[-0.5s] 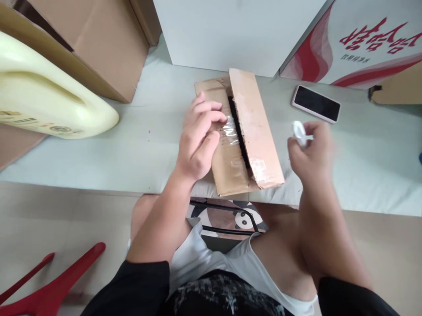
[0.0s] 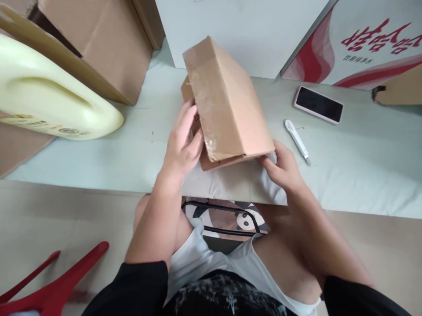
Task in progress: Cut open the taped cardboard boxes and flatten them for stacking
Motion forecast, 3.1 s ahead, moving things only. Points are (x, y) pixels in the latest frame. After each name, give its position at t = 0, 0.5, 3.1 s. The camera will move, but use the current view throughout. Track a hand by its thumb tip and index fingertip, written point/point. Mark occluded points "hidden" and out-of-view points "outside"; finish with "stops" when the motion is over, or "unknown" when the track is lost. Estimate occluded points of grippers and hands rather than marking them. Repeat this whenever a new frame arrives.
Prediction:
small taped cardboard box with white label: (228, 110) (233, 106) (223, 123)
left hand: (206, 131)/(208, 108) (236, 164)/(226, 135) (177, 107)/(180, 112)
right hand: (260, 155)/(257, 149) (263, 154)/(281, 120) (276, 146)/(285, 142)

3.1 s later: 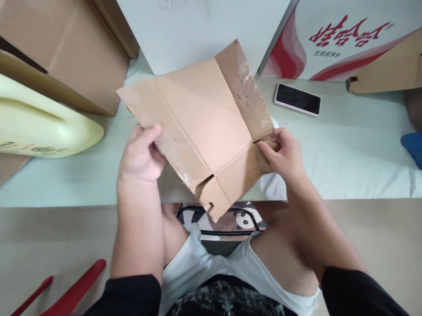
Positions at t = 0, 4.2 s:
left hand: (149, 117)/(157, 121) (159, 129)/(167, 133)

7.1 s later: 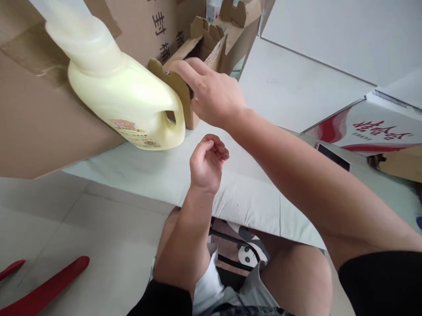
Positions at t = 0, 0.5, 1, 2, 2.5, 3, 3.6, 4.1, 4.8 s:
small taped cardboard box with tabbed flaps: (191, 70) (224, 96) (277, 193) (266, 188) (268, 189) (268, 140) (263, 156) (272, 161) (285, 180)
white utility knife: (319, 183) (319, 183) (319, 183) (319, 183) (319, 183) (319, 183) (319, 183) (319, 183) (310, 178)
left hand: (213, 140)/(216, 145) (196, 151)/(209, 166) (266, 146)/(253, 140) (266, 153)/(252, 139) (261, 163)/(265, 158) (226, 139)/(231, 147) (263, 168)/(255, 168) (281, 178)/(283, 155) (292, 194)/(294, 175)
right hand: (204, 96)/(172, 74) (253, 110)/(248, 106) (356, 227)/(340, 218) (308, 230)/(324, 204) (326, 228)/(312, 192) (322, 207)/(307, 171) unknown

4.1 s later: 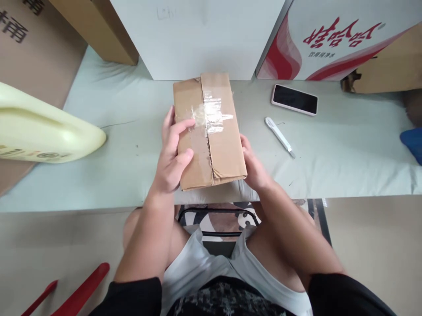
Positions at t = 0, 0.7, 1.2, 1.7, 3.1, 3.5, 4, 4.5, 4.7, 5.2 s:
small taped cardboard box with tabbed flaps: (208, 132) (213, 151) (216, 152) (219, 158) stops
white utility knife: (280, 137) (269, 134) (329, 120) (276, 165) (279, 166) (278, 169) (279, 168) (278, 164) (278, 164) (291, 172)
left hand: (190, 153)/(194, 122) (197, 170)/(208, 143) (199, 166)/(215, 138) (212, 174)/(223, 148) (210, 173)/(220, 148) (211, 172)/(215, 147) stops
right hand: (237, 147)/(227, 135) (269, 146)/(268, 137) (306, 129)/(316, 128) (232, 143)/(236, 145) (229, 143)/(225, 141) (231, 147)/(225, 147) (230, 148)/(225, 148) (230, 150)/(227, 152) (231, 151)/(228, 153) (238, 153)/(232, 156)

